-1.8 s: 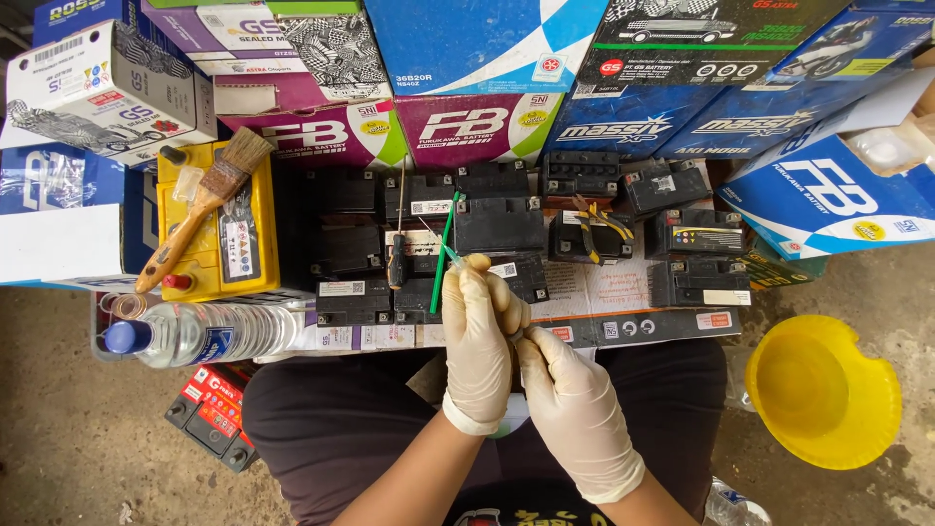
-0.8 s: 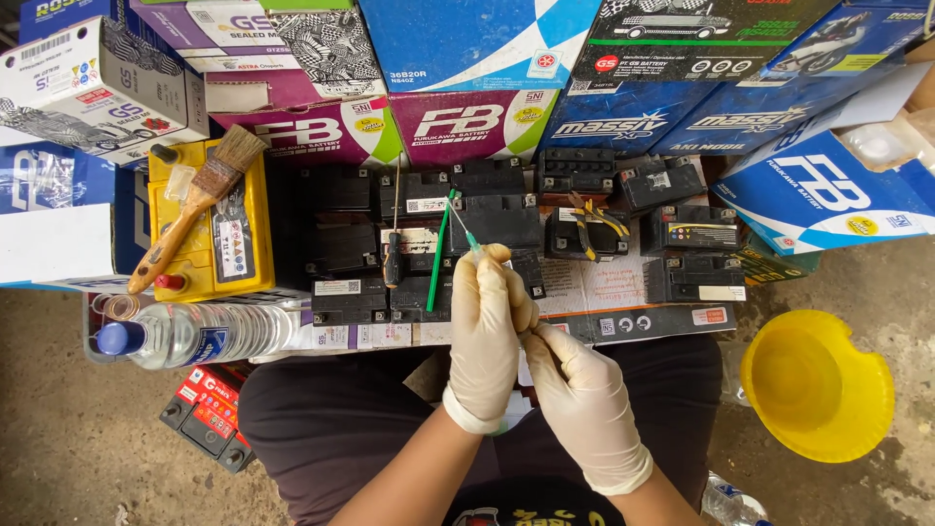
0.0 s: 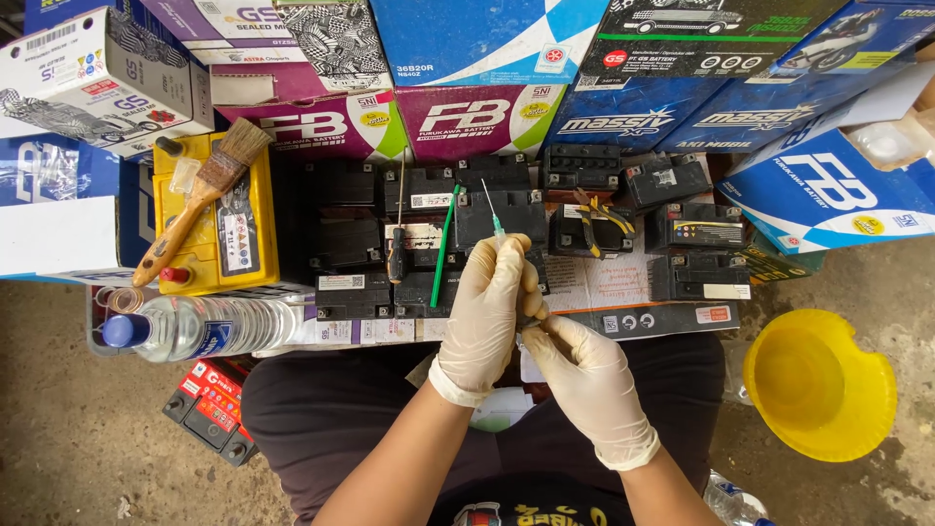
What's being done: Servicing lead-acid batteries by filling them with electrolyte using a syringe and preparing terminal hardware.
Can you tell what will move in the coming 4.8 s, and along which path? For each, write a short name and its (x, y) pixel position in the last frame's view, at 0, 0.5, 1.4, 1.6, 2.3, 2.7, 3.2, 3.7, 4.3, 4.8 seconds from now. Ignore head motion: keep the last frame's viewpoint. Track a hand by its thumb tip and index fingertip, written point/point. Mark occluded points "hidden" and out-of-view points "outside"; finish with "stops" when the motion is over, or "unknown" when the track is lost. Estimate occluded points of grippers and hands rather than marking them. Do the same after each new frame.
clear syringe barrel with green needle hub: (507, 260) (504, 263) (526, 324) (528, 322) (510, 198) (508, 213) (507, 217) (509, 219) (501, 223) (501, 223)
syringe plunger with black rubber tip: hidden (529, 339) (573, 330) (576, 326) (619, 319) (618, 315) (614, 312) (592, 299) (535, 283) (519, 269)
left hand: (513, 244)/(529, 248) (500, 227)/(523, 233) (564, 343)/(576, 301) (571, 334)/(577, 312) (501, 212)/(507, 158) (507, 222)/(517, 165) (508, 225)/(521, 177) (519, 232)/(523, 170) (522, 291)/(532, 274) (509, 277)/(522, 265)
right hand: (529, 336)/(528, 353) (529, 349)/(521, 336) (590, 349)/(586, 323) (588, 343)/(591, 319) (611, 322)/(618, 295) (605, 323)/(617, 292) (602, 320)/(612, 290) (601, 298)/(593, 287) (536, 278)/(536, 277) (634, 316)/(632, 295)

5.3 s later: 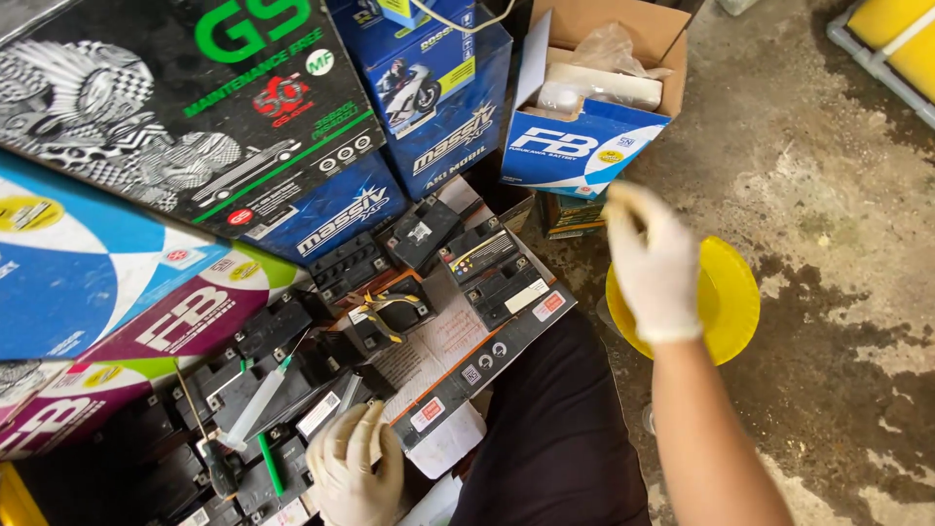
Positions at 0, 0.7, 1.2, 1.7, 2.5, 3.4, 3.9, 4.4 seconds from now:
clear plastic bag: (609, 51) (609, 51) (592, 57) (435, 334) (354, 503) (335, 490) (342, 522) outside
left hand: (382, 421)/(373, 405) (474, 388)/(480, 365) (478, 396)/(480, 367) (421, 413)/(389, 379) (374, 497)/(359, 481) (328, 517)/(336, 507) (331, 512)/(335, 505) outside/(361, 506)
right hand: (615, 211)/(613, 188) (596, 114)/(608, 106) (625, 65)/(629, 70) (476, 344)/(466, 341) (381, 500)/(367, 484) (373, 476)/(373, 466) (358, 514)/(342, 471) (377, 510)/(374, 507)

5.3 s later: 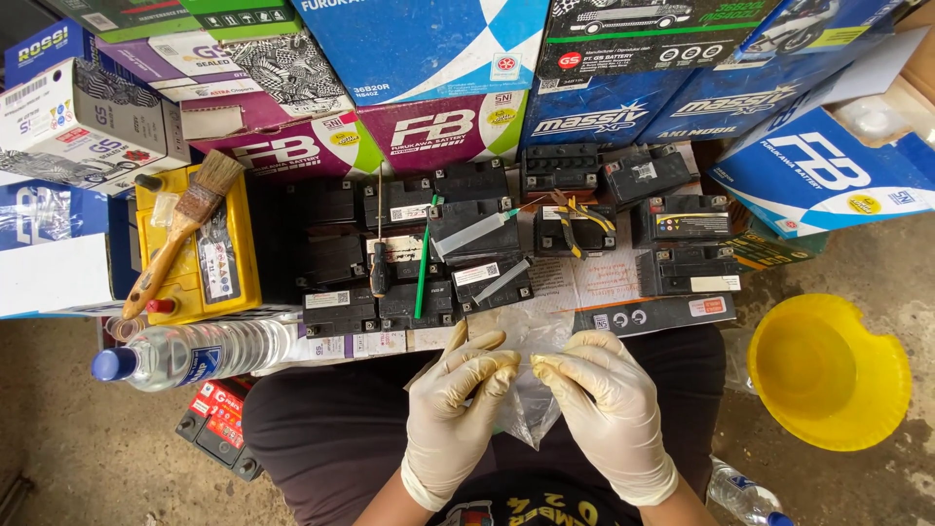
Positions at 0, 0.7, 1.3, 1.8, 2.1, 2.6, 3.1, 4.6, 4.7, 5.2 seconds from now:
clear plastic bag: (527, 373) (518, 382) (513, 373) (518, 365) (578, 317) (547, 297) (538, 308) (538, 404) (538, 403) (547, 390)
left hand: (510, 373)/(515, 367) (525, 383)/(514, 335) (502, 371)/(508, 359) (512, 365)/(507, 360) (548, 406)/(545, 404) (484, 344)/(494, 332) (490, 356)/(501, 343) (551, 338)/(557, 330) (553, 338)/(556, 329) (538, 353)/(549, 336)
right hand: (539, 367)/(543, 360) (533, 364)/(531, 355) (530, 357)/(520, 344) (529, 348)/(527, 344) (617, 284)/(610, 279) (590, 333)/(595, 303) (562, 324)/(562, 320) (558, 358)/(560, 307) (558, 350)/(556, 323) (565, 339)/(566, 331)

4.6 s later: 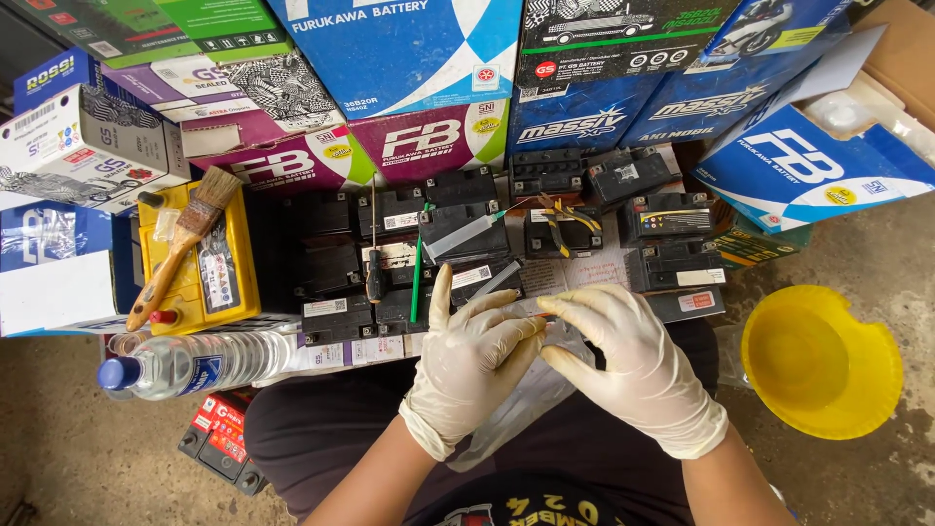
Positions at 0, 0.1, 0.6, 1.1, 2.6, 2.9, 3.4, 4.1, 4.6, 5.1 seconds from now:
clear plastic bag: (526, 394) (526, 395) (534, 382) (547, 337) (584, 360) (579, 360) (583, 350) (560, 365) (548, 368) (543, 367)
left hand: (537, 332)/(542, 324) (539, 332)/(541, 323) (524, 346)/(534, 330) (480, 310)/(482, 298) (578, 338)/(591, 336) (589, 350)/(594, 343) (571, 336)/(575, 333) (551, 340)/(552, 331) (546, 354)/(556, 349) (532, 349)/(534, 348)
right hand: (544, 350)/(543, 301) (543, 343)/(540, 317) (550, 332)/(551, 324) (656, 288)/(654, 269) (645, 334)/(636, 297) (595, 358)/(601, 315) (610, 323)/(601, 321) (565, 356)/(565, 328) (565, 350)/(564, 345) (555, 380)/(548, 332)

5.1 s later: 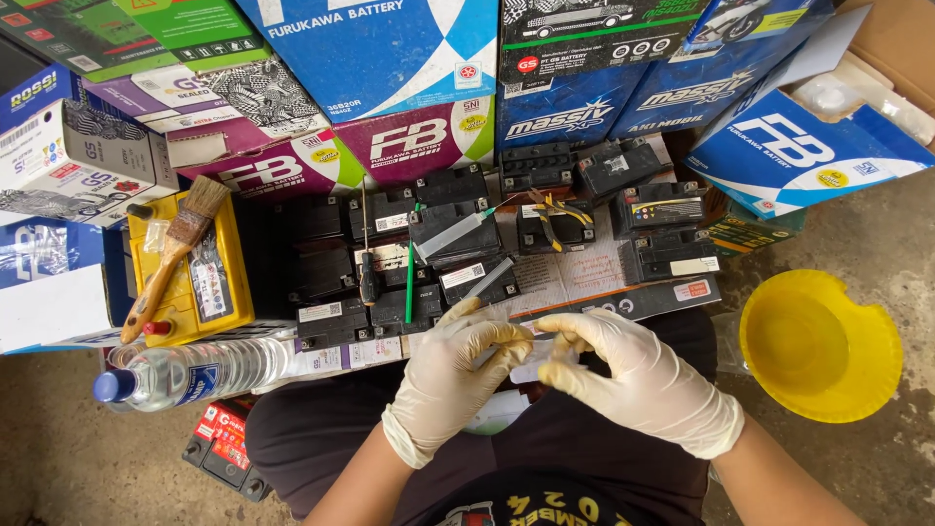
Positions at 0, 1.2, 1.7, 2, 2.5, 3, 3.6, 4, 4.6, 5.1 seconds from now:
clear plastic bag: (533, 362) (482, 444) (516, 434) (517, 441) (428, 338) (576, 341) (644, 193) (641, 201) stops
small scrap of clear plastic: hidden hidden hidden hidden hidden hidden hidden (650, 335) (554, 355) (516, 356)
left hand: (522, 345)/(524, 344) (517, 406)/(523, 398) (527, 437)/(532, 430) (512, 449)/(519, 443) (495, 381)/(508, 376) (636, 269)/(646, 287) (663, 118)/(662, 118) (651, 140)/(596, 103) (561, 375)/(559, 343) (509, 361)/(519, 344)
right hand: (545, 375)/(537, 327) (543, 400)/(545, 415) (552, 425)/(558, 430) (562, 442)/(565, 446) (650, 340)/(610, 322) (681, 335)/(653, 309) (662, 349)/(647, 330) (655, 337)/(665, 303) (556, 364)/(569, 320) (525, 364)/(532, 320)

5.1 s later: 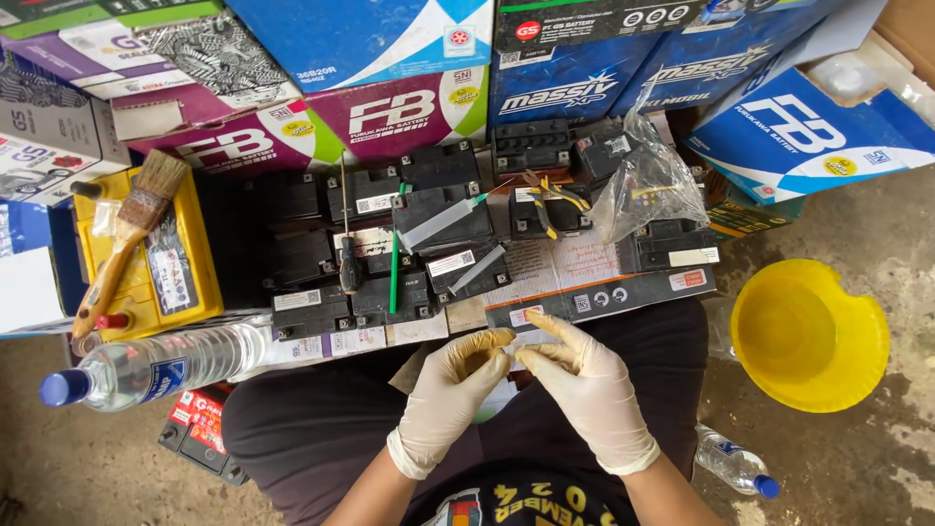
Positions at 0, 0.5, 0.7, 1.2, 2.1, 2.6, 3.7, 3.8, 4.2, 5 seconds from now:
small scrap of clear plastic: (513, 351) (505, 344) (497, 344) (487, 331) (506, 287) (492, 275) (499, 333) (501, 335) (495, 355) (497, 387)
left hand: (506, 357)/(515, 338) (487, 348)/(500, 340) (491, 357)/(501, 328) (476, 329)/(493, 328) (502, 300)/(495, 295) (483, 285)/(479, 278) (493, 336)/(496, 334) (494, 330)/(498, 329) (483, 355)/(480, 356) (481, 386)/(489, 385)
right hand: (522, 359)/(529, 312) (512, 357)/(522, 294) (507, 357)/(514, 290) (501, 328)/(496, 287) (515, 294)/(507, 273) (494, 279)/(494, 262) (508, 333)/(505, 320) (508, 331)/(508, 319) (506, 371)/(497, 338) (505, 397)/(502, 372)

